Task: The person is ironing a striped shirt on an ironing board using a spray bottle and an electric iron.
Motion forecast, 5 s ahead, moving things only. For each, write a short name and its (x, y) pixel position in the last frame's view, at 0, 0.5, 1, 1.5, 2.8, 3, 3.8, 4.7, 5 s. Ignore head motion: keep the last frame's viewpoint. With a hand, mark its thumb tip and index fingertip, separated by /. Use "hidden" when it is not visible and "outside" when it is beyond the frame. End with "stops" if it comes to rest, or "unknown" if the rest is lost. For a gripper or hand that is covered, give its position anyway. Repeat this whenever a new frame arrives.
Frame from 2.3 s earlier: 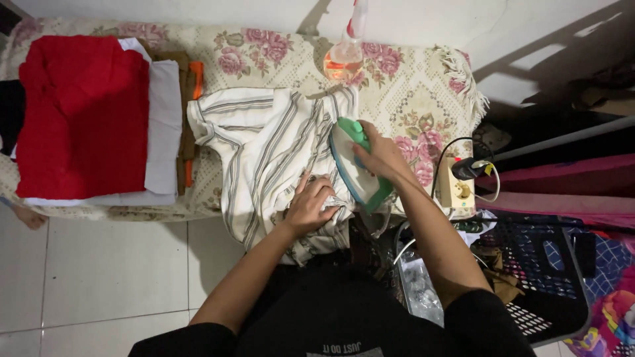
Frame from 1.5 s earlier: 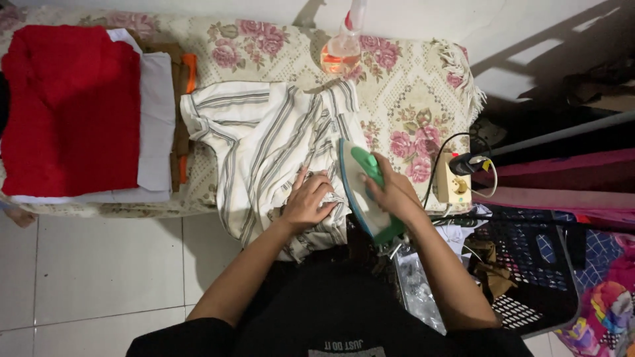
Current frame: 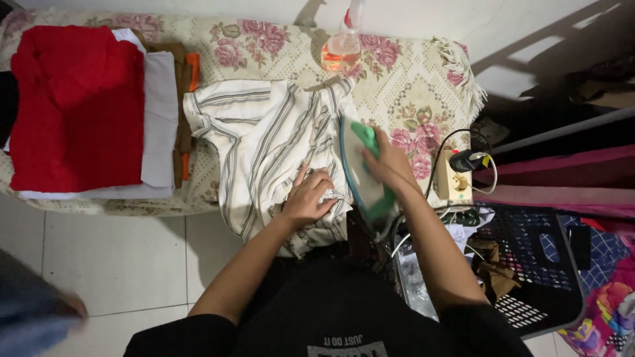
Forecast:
green and white electric iron: (367, 172) (373, 182) (370, 151) (372, 152) (380, 178) (377, 153) (378, 155) (367, 185) (358, 155)
right hand: (355, 157)/(366, 132) (359, 171)/(370, 146) (362, 136)/(374, 115) (365, 141)/(376, 118) (372, 161)/(382, 142) (367, 138)/(382, 118) (367, 144)/(382, 122) (358, 177)/(366, 148) (344, 140)/(352, 116)

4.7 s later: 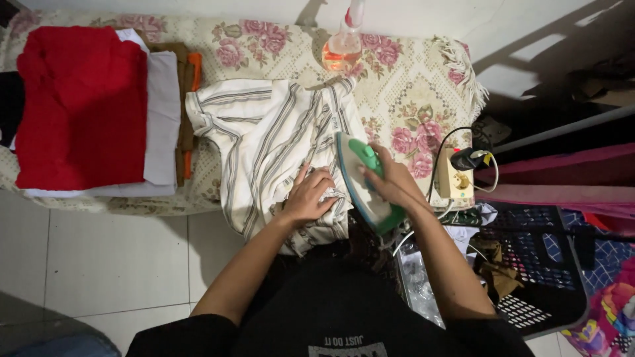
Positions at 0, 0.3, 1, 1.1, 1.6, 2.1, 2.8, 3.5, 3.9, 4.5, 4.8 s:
green and white electric iron: (367, 182) (358, 153) (359, 143) (359, 144) (360, 153) (364, 176) (364, 177) (378, 177) (373, 147) (380, 148) (377, 183)
right hand: (358, 175)/(366, 147) (344, 138)/(352, 114) (350, 126)/(361, 104) (348, 129)/(359, 108) (348, 141)/(361, 119) (351, 166)/(361, 141) (351, 163)/(363, 140) (368, 164)/(378, 142) (364, 134)/(377, 113) (370, 135)/(385, 114) (365, 176)/(377, 150)

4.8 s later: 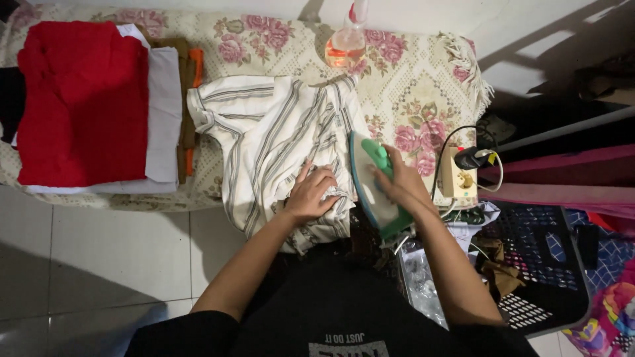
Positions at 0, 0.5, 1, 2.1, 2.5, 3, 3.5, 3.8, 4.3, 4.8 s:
green and white electric iron: (379, 183) (367, 171) (357, 157) (387, 157) (384, 176) (365, 165) (363, 177) (367, 149) (377, 174) (379, 181)
right hand: (367, 177)/(379, 150) (355, 158)/(363, 131) (345, 142)/(355, 118) (377, 143)/(391, 122) (373, 168)/(384, 142) (354, 148)/(361, 126) (348, 166)/(356, 139) (355, 136)/(368, 114) (367, 163)/(377, 138) (367, 170)/(379, 146)

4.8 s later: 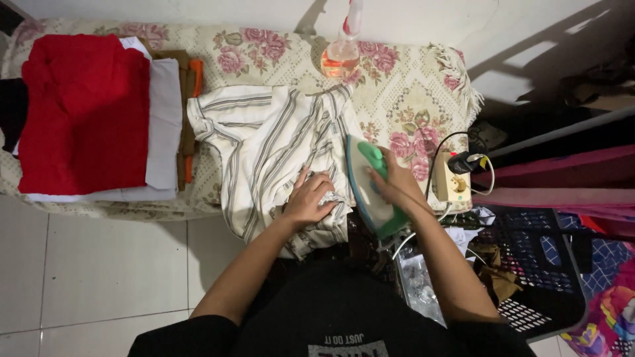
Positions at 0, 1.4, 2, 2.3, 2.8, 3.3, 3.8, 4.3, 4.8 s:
green and white electric iron: (375, 185) (430, 116) (425, 102) (425, 102) (425, 102) (425, 102) (428, 99) (400, 172) (360, 164)
white striped shirt: (277, 162) (283, 167) (288, 182) (289, 184) (290, 187) stops
left hand: (337, 204)/(333, 192) (330, 202)/(338, 191) (339, 181)/(346, 148) (326, 152)/(327, 140) (310, 133)/(304, 116) (337, 177)/(341, 152) (335, 201)/(337, 191) (327, 204)/(332, 196) (325, 173)/(327, 167)
right hand: (363, 175)/(374, 152) (413, 141)/(434, 128) (403, 167)/(435, 152) (350, 203)/(347, 187) (358, 203)/(353, 192) (356, 217)/(350, 207) (411, 123)/(447, 116) (391, 146)/(405, 151) (347, 144)/(365, 146)

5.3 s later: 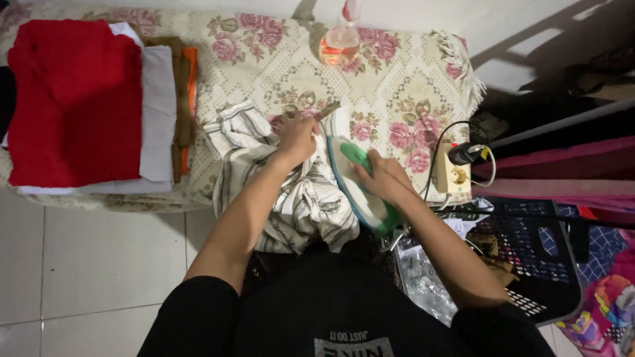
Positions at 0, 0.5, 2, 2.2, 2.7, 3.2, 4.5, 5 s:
green and white electric iron: (363, 184) (359, 184) (351, 172) (358, 180) (357, 179) (356, 176) (361, 151) (361, 150)
left hand: (312, 139)/(315, 134) (314, 147)/(304, 126) (289, 144)/(284, 127) stops
right hand: (347, 171)/(364, 169) (339, 170)/(357, 166) (333, 157)/(352, 155) (341, 164)/(360, 162) (339, 161)/(360, 161) (339, 156)/(363, 154) (350, 129)/(372, 133) (348, 127)/(369, 131)

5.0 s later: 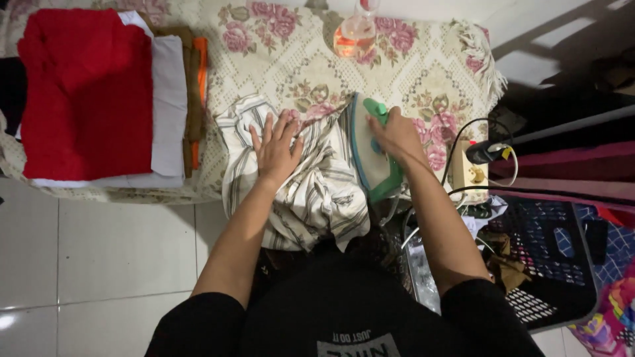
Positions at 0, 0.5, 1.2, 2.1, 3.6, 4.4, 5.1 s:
green and white electric iron: (375, 146) (374, 142) (364, 171) (369, 158) (371, 152) (374, 136) (375, 143)
right hand: (363, 121)/(384, 126) (360, 118)/(382, 124) (344, 153)/(365, 153) (351, 139)/(373, 141) (353, 132)/(375, 132) (357, 114)/(381, 117) (360, 121)/(383, 122)

